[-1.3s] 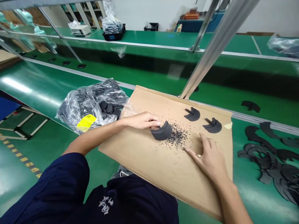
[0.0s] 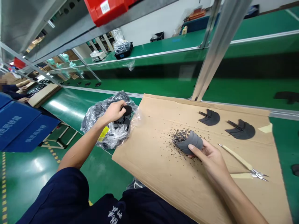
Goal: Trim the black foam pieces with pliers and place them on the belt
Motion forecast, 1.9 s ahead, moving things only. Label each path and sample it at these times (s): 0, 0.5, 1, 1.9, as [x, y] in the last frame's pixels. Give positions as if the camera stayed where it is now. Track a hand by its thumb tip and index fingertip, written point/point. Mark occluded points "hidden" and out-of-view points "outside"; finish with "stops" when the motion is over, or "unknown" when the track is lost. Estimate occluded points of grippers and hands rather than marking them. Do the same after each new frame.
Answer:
curved black foam piece: [189, 143] [188, 149] [184, 147] [180, 153]
rounded black foam piece: [124, 114] [179, 143] [175, 144] [171, 148]
left hand: [126, 109]/[128, 108] [178, 137]/[177, 137] [173, 139]/[171, 140] [178, 154]/[183, 144]
right hand: [187, 142]/[186, 138] [182, 148]/[180, 141] [179, 147]/[179, 147] [181, 155]/[176, 149]

